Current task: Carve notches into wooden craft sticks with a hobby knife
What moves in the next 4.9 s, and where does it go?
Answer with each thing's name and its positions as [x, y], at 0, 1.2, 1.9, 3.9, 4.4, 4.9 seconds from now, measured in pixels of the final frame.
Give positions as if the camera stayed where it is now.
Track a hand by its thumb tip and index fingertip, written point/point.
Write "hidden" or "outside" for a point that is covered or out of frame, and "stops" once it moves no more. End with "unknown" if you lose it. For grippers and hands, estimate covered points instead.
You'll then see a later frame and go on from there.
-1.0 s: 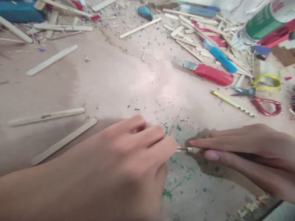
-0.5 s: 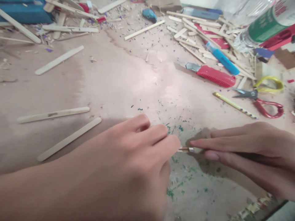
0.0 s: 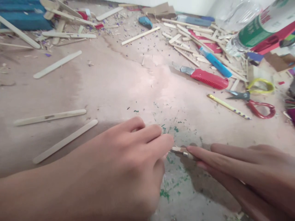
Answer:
hobby knife with wooden handle: [191, 157] [191, 152] [186, 151] hidden [188, 153] [191, 152]
notched wooden craft stick: [176, 149] [169, 147] [170, 147] [165, 148] stops
left hand: [154, 156]/[152, 167] [139, 148]/[156, 159] [135, 149]/[154, 160] [140, 146]/[155, 159] [142, 143]/[160, 161] [144, 141]/[160, 158]
right hand: [211, 165]/[183, 152] [206, 163]/[180, 147] [221, 164]/[185, 149] unknown

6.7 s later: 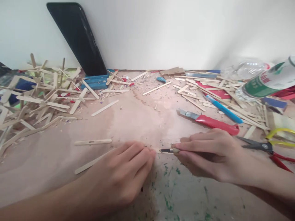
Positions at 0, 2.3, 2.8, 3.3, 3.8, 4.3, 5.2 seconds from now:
hobby knife with wooden handle: [176, 150] hidden hidden [176, 150] [173, 147] [174, 147] [171, 147]

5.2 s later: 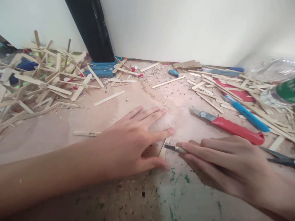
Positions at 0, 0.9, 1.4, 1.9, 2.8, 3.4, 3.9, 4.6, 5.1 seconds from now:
hobby knife with wooden handle: [182, 150] [192, 148] [195, 144] [194, 145] [189, 150] [186, 150] [186, 152] [188, 149] [185, 147]
notched wooden craft stick: [164, 147] [166, 141] [170, 142] [171, 151] [170, 151] [169, 151] [170, 152] [169, 144] [168, 143]
left hand: [172, 165]/[174, 131] [168, 155]/[163, 137] [162, 148]/[162, 150] [155, 146]/[163, 150] [158, 150]/[162, 151] [159, 151]/[155, 156] [158, 149]/[148, 159] [159, 146]/[159, 145] [156, 145]/[147, 153]
right hand: [191, 155]/[180, 149] [198, 150]/[186, 146] [203, 147]/[191, 144] [202, 147]/[190, 144] [196, 154]/[186, 150] [191, 155]/[182, 149] [192, 156]/[183, 150] [193, 154]/[187, 149] [191, 154]/[187, 149]

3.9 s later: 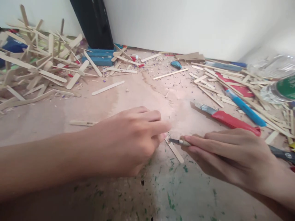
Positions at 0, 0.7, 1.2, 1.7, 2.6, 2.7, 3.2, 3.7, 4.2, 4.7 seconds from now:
notched wooden craft stick: [170, 144] [170, 136] [168, 135] [169, 136] [169, 137] [169, 137] stops
left hand: [159, 141]/[148, 150] [159, 137]/[159, 137] [156, 136]/[147, 145] [156, 137]/[152, 143] [156, 136]/[153, 142] [156, 136]/[157, 139] [158, 139]/[155, 145] [159, 139]/[153, 149] [157, 138]/[156, 144] [157, 138]/[153, 147]

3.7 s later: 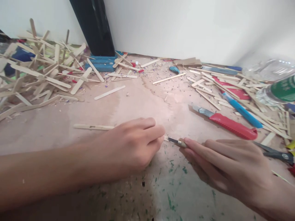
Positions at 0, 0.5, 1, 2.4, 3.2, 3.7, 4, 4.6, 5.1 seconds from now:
hobby knife with wooden handle: [183, 145] [183, 144] [184, 145] hidden [211, 122] [231, 120] [214, 111] [202, 107] [200, 120]
left hand: [158, 141]/[153, 151] [157, 140]/[156, 146] [156, 140]/[153, 149] [160, 137]/[157, 146] [158, 137]/[160, 144] [156, 131]/[161, 139] [155, 129]/[158, 141] [155, 127]/[154, 142] [150, 130]/[156, 142]

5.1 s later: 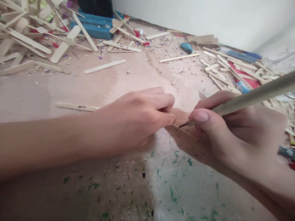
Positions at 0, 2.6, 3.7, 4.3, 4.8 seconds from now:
left hand: [156, 116]/[160, 131] [149, 117]/[167, 131] [149, 117]/[159, 130] [147, 119]/[162, 132] [147, 118]/[165, 132]

